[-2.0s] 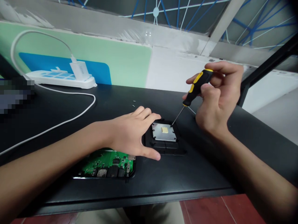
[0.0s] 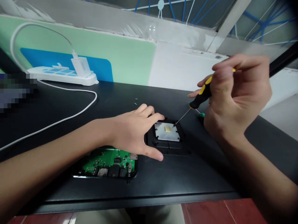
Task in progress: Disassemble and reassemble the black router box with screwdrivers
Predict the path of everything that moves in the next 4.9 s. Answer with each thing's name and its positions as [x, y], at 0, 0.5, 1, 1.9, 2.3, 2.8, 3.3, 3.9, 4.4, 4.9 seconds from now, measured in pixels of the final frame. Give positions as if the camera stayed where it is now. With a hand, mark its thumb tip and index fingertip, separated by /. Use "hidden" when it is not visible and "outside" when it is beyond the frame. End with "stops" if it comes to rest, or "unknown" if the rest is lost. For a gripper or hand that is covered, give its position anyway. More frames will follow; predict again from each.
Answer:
right hand: [220, 71]/[210, 68] [231, 69]/[215, 66] [222, 71]/[212, 60] [234, 68]/[215, 62] [222, 71]/[216, 60] [210, 80]/[211, 66] [230, 68]/[213, 58] [214, 79]/[212, 56] [207, 76]/[215, 62] [205, 77]/[213, 59]

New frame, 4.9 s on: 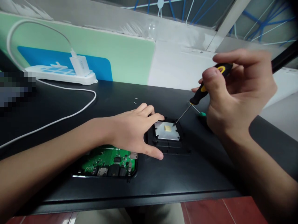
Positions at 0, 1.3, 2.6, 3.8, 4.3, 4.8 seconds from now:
black and yellow screwdriver: [200, 93] [199, 90] [191, 85] [202, 100] [203, 101] [207, 104]
left hand: [165, 159]/[164, 119] [164, 159]/[163, 118] [165, 125]/[158, 112] [162, 128]/[160, 119] [163, 128]/[160, 120] [162, 128]/[158, 121]
right hand: [206, 75]/[214, 56] [210, 72]/[213, 57] [213, 70]/[217, 65] [228, 71]/[215, 67] [232, 71]/[219, 65] [241, 63]/[225, 73]

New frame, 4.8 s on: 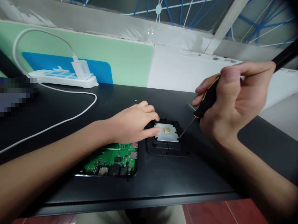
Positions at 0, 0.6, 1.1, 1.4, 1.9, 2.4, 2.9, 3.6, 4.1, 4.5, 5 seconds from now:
black and yellow screwdriver: [203, 106] [211, 109] [208, 107] [206, 109] [204, 110] [203, 110] [203, 111] [203, 106] [206, 106] [204, 106] [203, 105]
right hand: [233, 68]/[219, 77] [261, 69]/[229, 77] [246, 76]/[228, 68] [239, 75]/[224, 73] [241, 77]/[224, 72] [229, 76]/[220, 72] [225, 80]/[222, 68] [227, 76]/[224, 62] [241, 75]/[222, 61] [233, 73]/[221, 60] [238, 75]/[224, 59]

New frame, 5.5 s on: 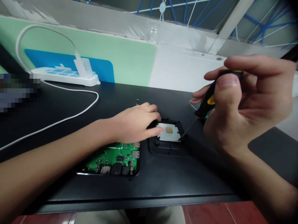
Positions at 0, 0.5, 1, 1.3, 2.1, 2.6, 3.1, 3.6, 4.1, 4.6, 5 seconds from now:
black and yellow screwdriver: [207, 105] [201, 91] [205, 89] [204, 94] [190, 101] [189, 101] [188, 101] stops
left hand: [162, 129]/[158, 123] [162, 129]/[164, 121] [162, 128]/[162, 118] [167, 132]/[158, 119] [169, 158]/[160, 124] [169, 161]/[159, 125] [170, 164]/[160, 126] stops
right hand: [227, 78]/[230, 57] [219, 74]/[230, 64] [223, 75]/[240, 62] [222, 76]/[236, 61] [210, 79]/[214, 70] [205, 80]/[213, 70] [203, 80]/[215, 62] [204, 79]/[215, 63] [203, 78]/[212, 62] [203, 78]/[214, 60] [202, 78]/[212, 62]

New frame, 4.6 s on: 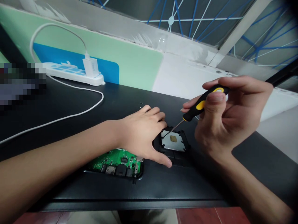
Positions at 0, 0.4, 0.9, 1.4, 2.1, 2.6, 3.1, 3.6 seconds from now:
black and yellow screwdriver: [195, 110] [194, 110] [190, 110] [185, 109] [184, 111] [191, 117] [191, 113] [190, 114]
right hand: [211, 94]/[221, 80] [210, 93]/[220, 82] [209, 98]/[215, 78] [200, 97]/[201, 80] [198, 102]/[206, 79] [200, 122]/[212, 84] [212, 102]/[215, 80] [202, 121]/[209, 86]

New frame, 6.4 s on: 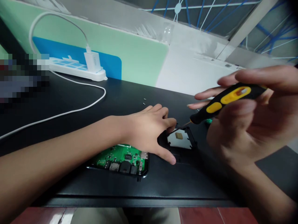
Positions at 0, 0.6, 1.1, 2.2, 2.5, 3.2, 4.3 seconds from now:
black and yellow screwdriver: [209, 111] [207, 108] [208, 111] [208, 98] [202, 95] [198, 94] [198, 118]
left hand: [178, 165]/[168, 133] [177, 165]/[167, 133] [177, 165]/[167, 133] [176, 163]/[179, 113] [178, 158]/[171, 121] [175, 132]/[166, 121] [173, 151]/[168, 131]
right hand: [236, 103]/[246, 63] [214, 98]/[236, 68] [229, 97]/[242, 67] [226, 82]/[233, 70] [217, 80]/[223, 77] [211, 83]/[216, 77] [178, 113]/[179, 112]

